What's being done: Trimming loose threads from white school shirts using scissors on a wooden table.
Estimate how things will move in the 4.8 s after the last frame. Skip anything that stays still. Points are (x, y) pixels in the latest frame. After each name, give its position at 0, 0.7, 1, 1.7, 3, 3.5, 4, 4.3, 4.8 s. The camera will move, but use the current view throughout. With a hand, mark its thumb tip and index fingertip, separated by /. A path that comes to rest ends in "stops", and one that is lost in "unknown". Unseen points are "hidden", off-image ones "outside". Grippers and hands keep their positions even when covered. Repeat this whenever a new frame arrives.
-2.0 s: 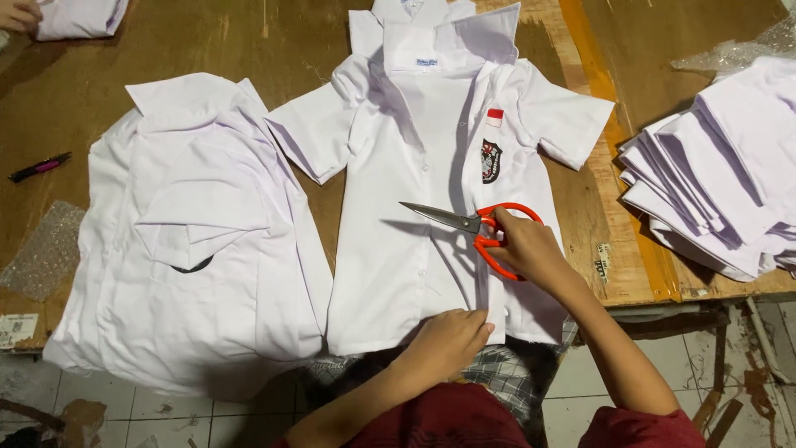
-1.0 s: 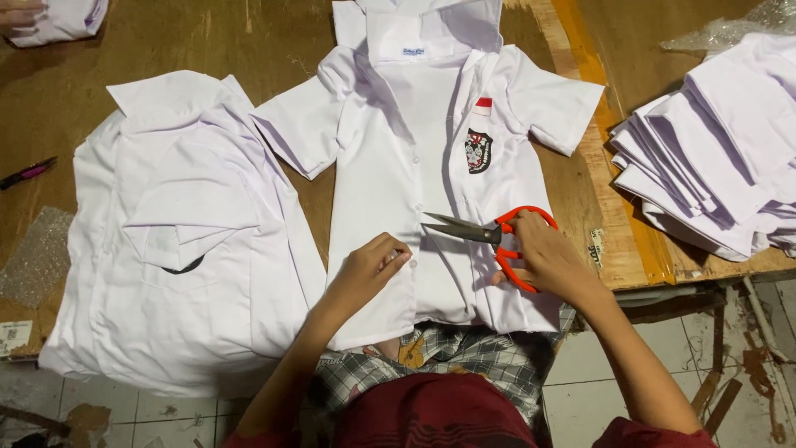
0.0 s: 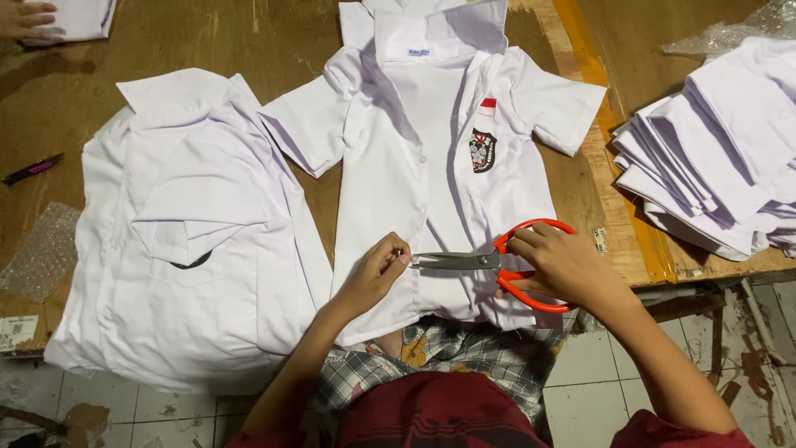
red-handled scissors: (491, 261) (488, 261) (488, 260) (488, 256) (500, 247) (479, 248) (450, 245) (447, 251) (452, 261)
left hand: (405, 256)/(407, 263) (409, 256)/(411, 261) (412, 258)/(413, 262) (404, 252)/(406, 253) (426, 271)/(419, 267) (426, 290)/(413, 275) (359, 282)/(356, 265) (364, 275)/(367, 255) (369, 272)/(367, 269)
right hand: (504, 288)/(521, 257) (504, 284)/(515, 257) (506, 284)/(516, 256) (507, 280)/(519, 255) (508, 280)/(522, 238) (482, 276)/(495, 248) (460, 272)/(469, 246) (456, 277)/(467, 247) (460, 281)/(468, 251)

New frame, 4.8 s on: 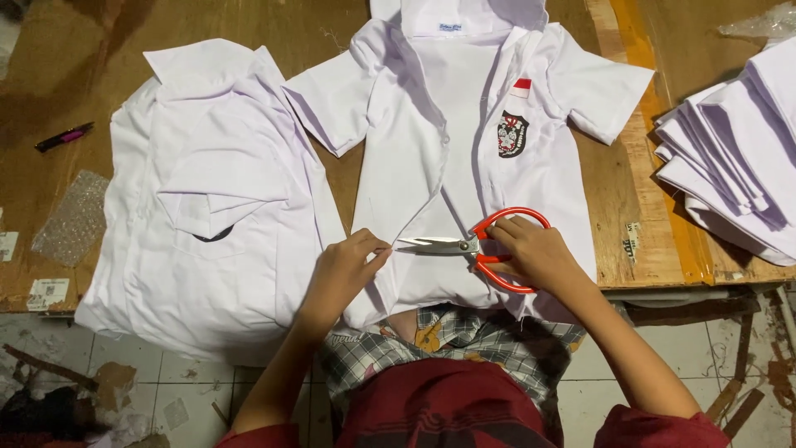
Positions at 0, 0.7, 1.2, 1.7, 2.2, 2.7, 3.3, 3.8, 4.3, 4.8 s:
red-handled scissors: (473, 246) (470, 247) (468, 247) (466, 248) (466, 248) (465, 247) (465, 249) (474, 234) (491, 225) (490, 228)
left hand: (387, 252)/(386, 250) (388, 252)/(384, 253) (398, 250)/(391, 251) (394, 250)/(388, 250) (393, 250)/(387, 249) (391, 249)/(387, 249) (391, 249)/(385, 252) (339, 188)/(340, 201) (375, 195)/(358, 189) (342, 178)/(343, 183)
right hand: (480, 268)/(491, 238) (481, 268)/(488, 236) (479, 269)/(486, 236) (481, 269)/(487, 238) (481, 269)/(485, 239) (482, 269)/(485, 240) (481, 268)/(485, 241) (483, 258)/(493, 230) (491, 250)/(502, 225) (490, 249)/(502, 224)

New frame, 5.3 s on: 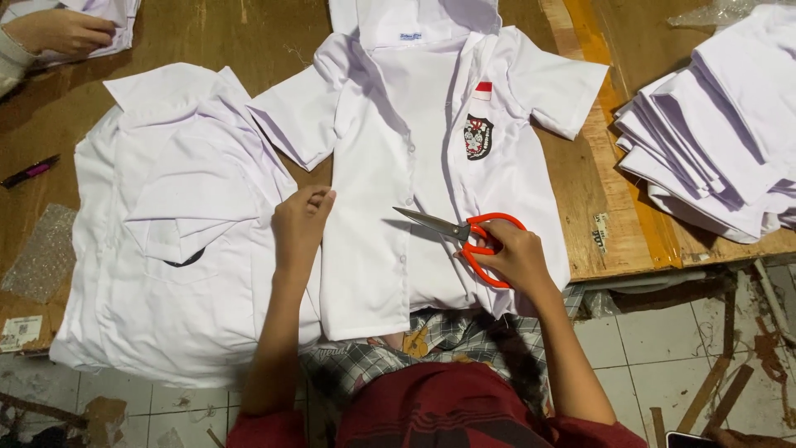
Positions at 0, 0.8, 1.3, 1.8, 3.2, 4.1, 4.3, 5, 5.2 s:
red-handled scissors: (463, 231) (462, 232) (463, 233) (467, 228) (442, 323) (459, 143) (443, 121) (442, 112) (444, 111)
white short-sleeved shirt with badge: (433, 180) (433, 180) (433, 180) (433, 180) (426, 207) (418, 217) stops
left hand: (332, 193)/(328, 192) (322, 204)/(323, 205) (325, 198)/(324, 201) (259, 178)/(259, 188) (435, 119)/(427, 116) (390, 131)/(395, 125) (379, 145)/(390, 129) (381, 126)/(380, 132) (371, 122)/(374, 131)
right hand: (466, 254)/(477, 229) (466, 255)/(476, 229) (467, 254)/(477, 229) (464, 250)/(475, 228) (460, 342)/(478, 332) (462, 180)/(475, 151) (446, 144)/(454, 124) (446, 137)/(452, 120) (444, 136)/(450, 115)

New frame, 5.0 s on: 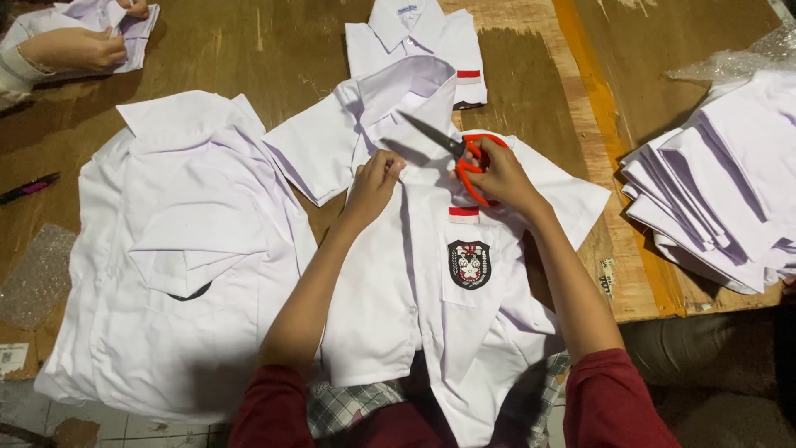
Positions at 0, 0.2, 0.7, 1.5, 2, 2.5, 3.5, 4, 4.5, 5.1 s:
red-handled scissors: (459, 151) (462, 151) (464, 164) (467, 169) (470, 171) (471, 180) (463, 181) (475, 176) (484, 165) (475, 167)
left hand: (400, 162)/(398, 167) (392, 159)/(393, 167) (382, 154)/(385, 142) (375, 150)/(378, 142) (376, 147)/(377, 140) (373, 147)/(373, 138) (377, 147)/(377, 138) (330, 149)/(337, 136) (397, 180)/(390, 169) (392, 161)/(388, 162)
right hand: (462, 175)/(468, 158) (461, 175)/(468, 154) (466, 189)/(480, 165) (474, 196)/(487, 169) (482, 202)/(495, 170) (477, 210)/(495, 179) (469, 203)/(486, 179) (472, 199)/(490, 177) (480, 191)/(497, 170) (479, 192)/(489, 165)

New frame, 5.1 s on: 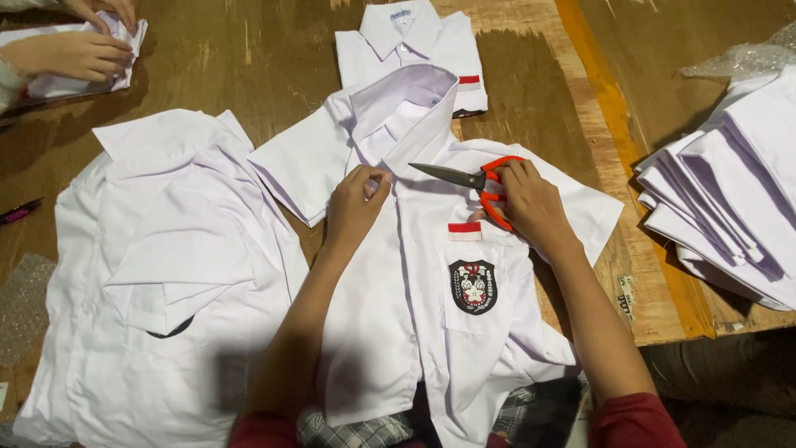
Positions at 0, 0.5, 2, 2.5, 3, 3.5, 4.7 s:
left hand: (388, 178)/(385, 179) (370, 170)/(369, 170) (397, 201)/(392, 202) (402, 192)/(397, 195) (402, 196)/(397, 195) (399, 188)/(399, 191) (400, 188)/(403, 191)

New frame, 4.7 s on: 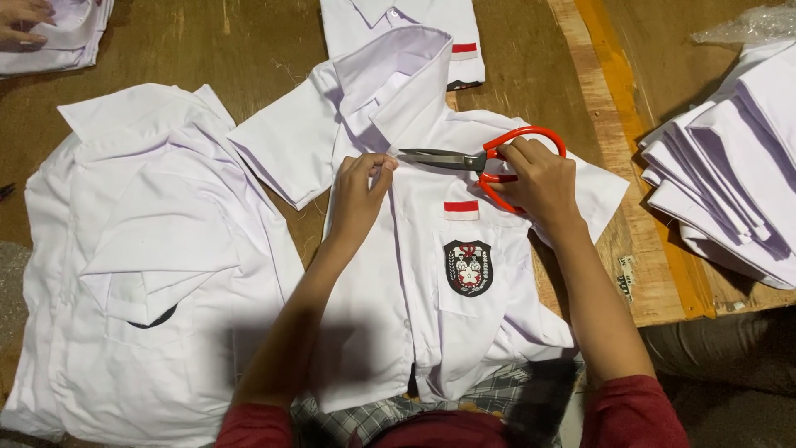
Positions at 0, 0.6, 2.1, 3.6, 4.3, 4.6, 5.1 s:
right hand: (478, 177)/(498, 154) (476, 179)/(493, 152) (483, 174)/(505, 148) (476, 173)/(498, 154) (484, 160)/(496, 151) (492, 164)/(498, 151) (486, 189)/(502, 162)

